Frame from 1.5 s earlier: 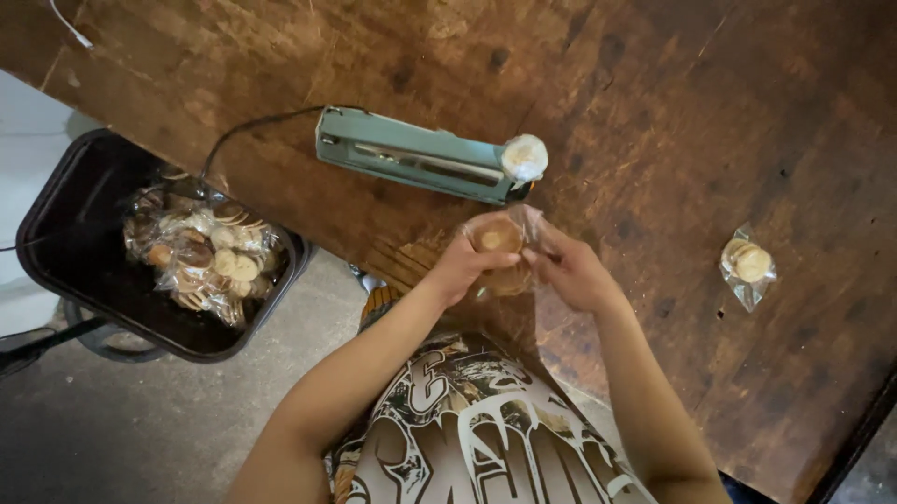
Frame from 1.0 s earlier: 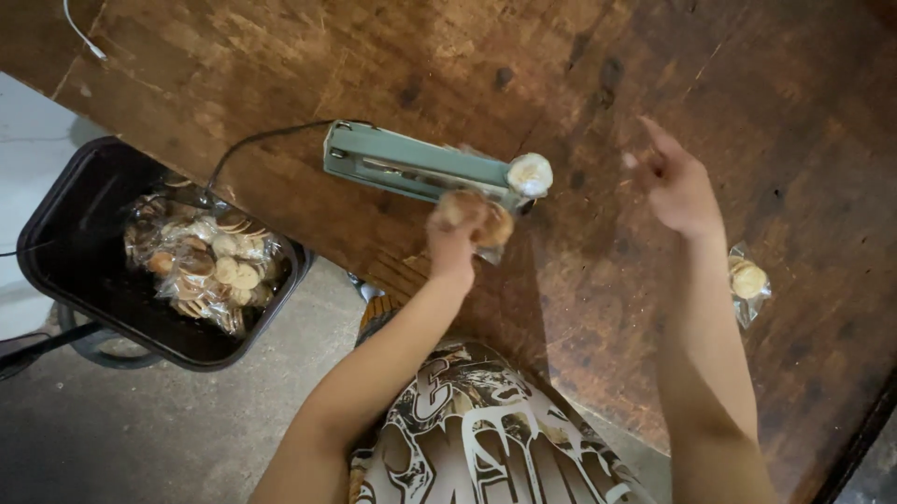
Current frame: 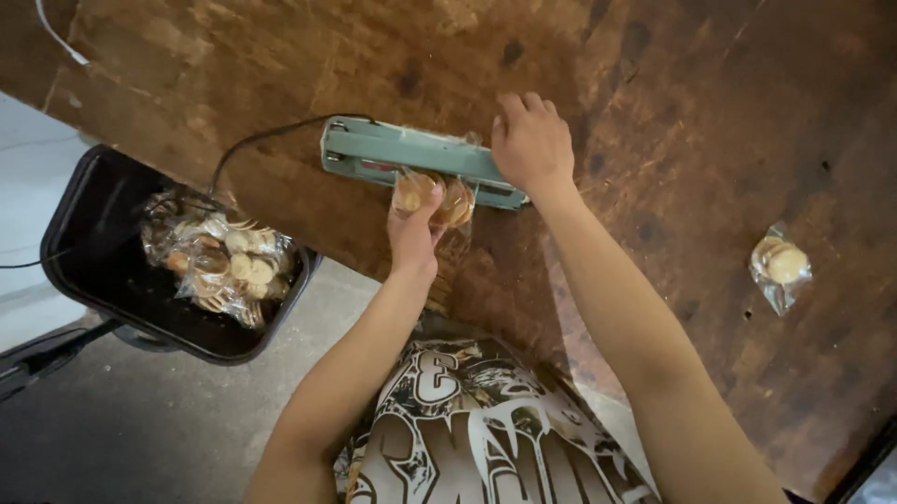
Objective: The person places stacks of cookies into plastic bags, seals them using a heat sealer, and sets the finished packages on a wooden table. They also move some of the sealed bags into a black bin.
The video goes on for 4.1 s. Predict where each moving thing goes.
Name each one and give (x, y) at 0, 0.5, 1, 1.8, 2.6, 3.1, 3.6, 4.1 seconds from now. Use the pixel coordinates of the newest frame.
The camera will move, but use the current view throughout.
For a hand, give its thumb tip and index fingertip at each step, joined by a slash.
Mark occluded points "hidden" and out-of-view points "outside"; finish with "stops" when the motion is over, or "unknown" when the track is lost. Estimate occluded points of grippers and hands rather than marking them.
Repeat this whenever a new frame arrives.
clear bag of cookies: (433, 200) (437, 191) (462, 254) (210, 304) (209, 284) stops
clear bag of cookies: (782, 266) (782, 266) (782, 266) (741, 293) (524, 291) (515, 285) (502, 285) (498, 282)
teal heat sealer: (425, 160) (430, 152) (433, 177) stops
left hand: (438, 191)/(421, 178) (444, 193)/(408, 186) (472, 238)/(436, 217) (238, 282)/(215, 283) (510, 267)/(513, 252) (492, 281)/(484, 269) (483, 281)/(498, 248) (489, 287)/(496, 247)
right hand: (501, 121)/(504, 100) (505, 118)/(510, 98) (780, 174)/(843, 159) (729, 271)/(748, 266) (555, 307)/(525, 253) (545, 311)/(535, 261) (565, 278)/(568, 272) (533, 302)/(542, 297)

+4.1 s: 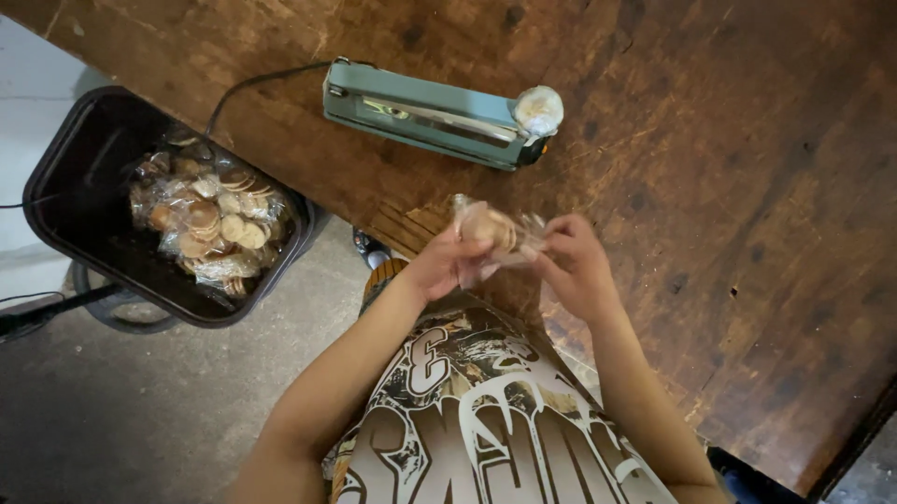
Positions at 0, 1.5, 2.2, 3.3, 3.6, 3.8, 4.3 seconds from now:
clear bag of cookies: (493, 237) (501, 246) (507, 232) (504, 208) (497, 190) (449, 159) (433, 152)
left hand: (484, 244)/(491, 207) (491, 235)/(513, 211) (519, 254)/(516, 207) (515, 222)/(513, 194) (499, 185)/(488, 168) (454, 157)/(441, 145) (434, 149)/(423, 144)
right hand: (528, 257)/(538, 252) (530, 283)/(528, 255) (548, 242)/(545, 234) (546, 215)/(527, 174) (587, 154)/(583, 112) (616, 104)/(618, 64) (501, 77)/(500, 63)

